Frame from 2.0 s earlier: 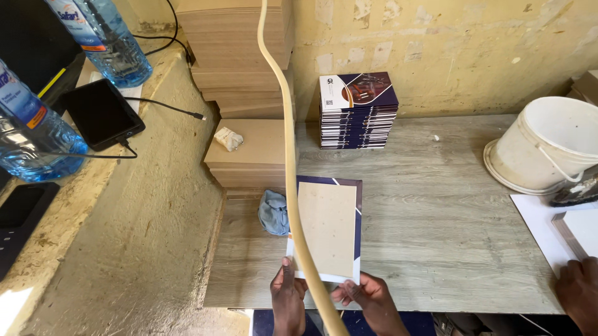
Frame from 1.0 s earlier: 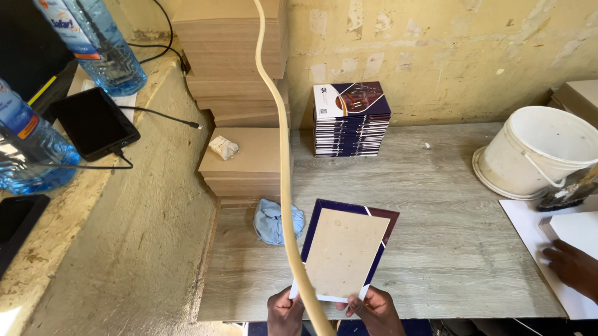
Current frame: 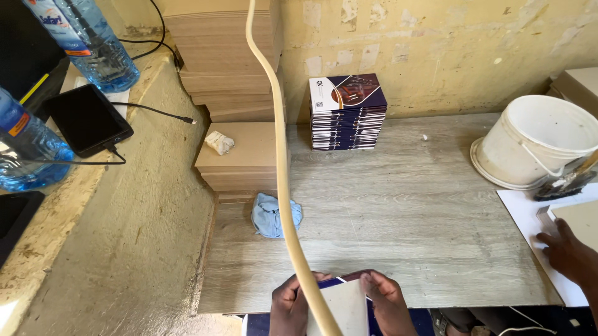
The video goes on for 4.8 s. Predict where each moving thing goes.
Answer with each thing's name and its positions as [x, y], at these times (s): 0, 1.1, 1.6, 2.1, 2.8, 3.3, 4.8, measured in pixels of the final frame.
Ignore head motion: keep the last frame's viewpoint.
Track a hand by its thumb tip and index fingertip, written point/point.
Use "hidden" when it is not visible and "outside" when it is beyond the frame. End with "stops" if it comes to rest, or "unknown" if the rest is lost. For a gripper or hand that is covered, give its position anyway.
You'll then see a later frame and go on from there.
navy and white printed cover board: [340, 313] [338, 310] [355, 267] [348, 242] [341, 255] [343, 263] [347, 300]
left hand: [312, 287]/[323, 281] [315, 280]/[320, 283] [304, 283]/[313, 275] [304, 290]/[307, 287] [299, 292]/[296, 271] [294, 282]/[303, 278] [298, 284]/[306, 296]
right hand: [367, 282]/[367, 292] [367, 281]/[355, 282] [418, 263]/[399, 249] [395, 278]/[387, 268] [388, 282]/[385, 275] [395, 283]/[385, 297] [396, 287]/[394, 305]

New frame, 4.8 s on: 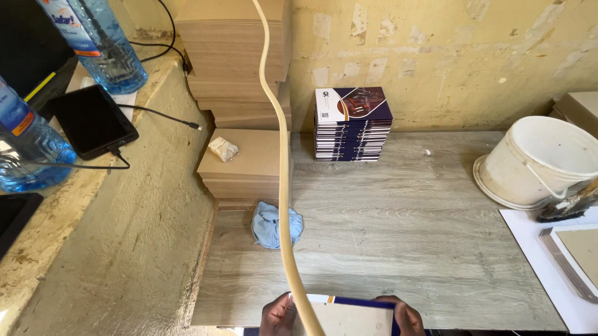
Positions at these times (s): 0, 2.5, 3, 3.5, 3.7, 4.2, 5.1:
navy and white printed cover board: [346, 319] [361, 106] [355, 109] stops
navy and white printed cover board: [581, 254] [581, 254] [464, 252] [468, 259] [469, 259] [483, 238] [336, 292]
right hand: [397, 308]/[394, 327] [367, 112]/[363, 121] [513, 309]/[493, 311] outside [489, 335]/[478, 334] [520, 293]/[522, 287] [330, 277]/[347, 259]

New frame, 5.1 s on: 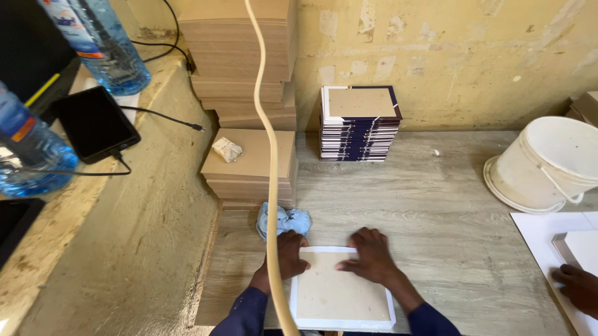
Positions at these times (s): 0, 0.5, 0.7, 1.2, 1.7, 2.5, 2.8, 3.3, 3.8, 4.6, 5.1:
light blue cloth: [284, 221] [284, 221] [284, 221] [284, 221] [289, 220] [316, 233] [351, 244] [287, 234] [292, 222] stops
left hand: [307, 271]/[306, 253] [327, 275]/[325, 255] [330, 277]/[324, 263] [331, 279]/[329, 256] [331, 278]/[329, 256] [331, 273]/[326, 257] [333, 277]/[332, 256] [353, 294]/[342, 294] unknown
right hand: [336, 272]/[352, 255] [336, 278]/[329, 264] [335, 281]/[334, 263] [337, 283]/[354, 254] [303, 239]/[293, 236] [348, 262]/[342, 265] [374, 269]/[375, 267] [301, 260]/[300, 248] [392, 289]/[385, 241] [353, 263]/[367, 257] [329, 276]/[328, 268]

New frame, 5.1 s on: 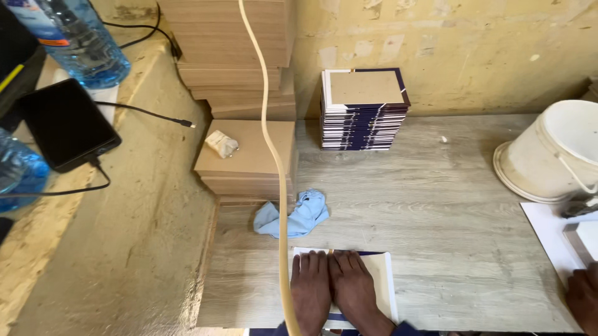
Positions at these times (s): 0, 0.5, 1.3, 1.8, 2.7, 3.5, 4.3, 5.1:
navy and white printed cover board: [343, 288] [343, 285] [346, 286] [343, 288] [359, 318] [348, 320] stops
light blue cloth: [293, 217] [293, 217] [359, 239] [328, 230] [291, 217] stops
left hand: [323, 273]/[322, 256] [324, 275]/[327, 256] [324, 274]/[330, 254] [330, 279]/[329, 266] outside [314, 291]/[315, 286] [310, 287]/[310, 283] [321, 284]/[322, 282]
right hand: [332, 272]/[331, 264] [337, 283]/[349, 264] [376, 266]/[378, 269] [346, 257]/[346, 263] [365, 277]/[361, 286] [364, 274]/[366, 265] [379, 273]/[380, 290] [382, 286]/[378, 290]

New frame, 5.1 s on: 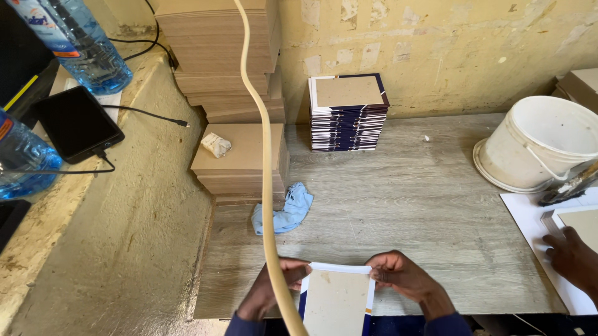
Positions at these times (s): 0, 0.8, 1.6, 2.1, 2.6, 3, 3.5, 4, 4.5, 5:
navy and white printed cover board: [336, 304] [328, 282] [327, 281] [325, 290] [334, 306] [335, 304] [334, 303] [331, 298] stops
light blue cloth: [285, 213] [285, 213] [335, 226] [287, 206] stops
left hand: [311, 273]/[313, 272] [321, 263]/[313, 243] [317, 262]/[314, 251] unknown
right hand: [370, 275]/[366, 280] [336, 265]/[340, 258] [353, 249]/[348, 253] [294, 277]/[301, 255] [355, 273]/[350, 284] [354, 271]/[350, 268] [360, 266]/[360, 280] [361, 261]/[356, 272] [370, 262]/[375, 282] [361, 259]/[354, 262]

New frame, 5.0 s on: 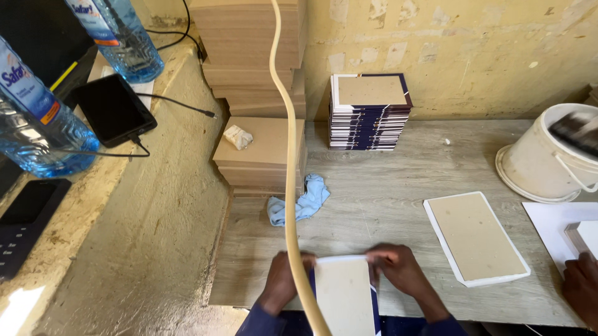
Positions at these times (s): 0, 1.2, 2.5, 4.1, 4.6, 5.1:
navy and white printed cover board: [345, 299] [337, 284] [370, 286] [374, 92] stops
board with white paper edges: [476, 237] [476, 237] [476, 237] [473, 235] [496, 251] [344, 315]
light blue cloth: [301, 203] [342, 235] [297, 225] stops
left hand: [315, 265]/[318, 270] [332, 266]/[327, 265] [343, 292]/[339, 261] [476, 294]/[476, 289] [472, 305]/[474, 309] [310, 332]/[304, 304]
right hand: [372, 262]/[366, 264] [349, 250]/[354, 259] [386, 308]/[387, 307] [570, 284]/[530, 268] [535, 283]/[535, 274] [378, 328]/[367, 318]

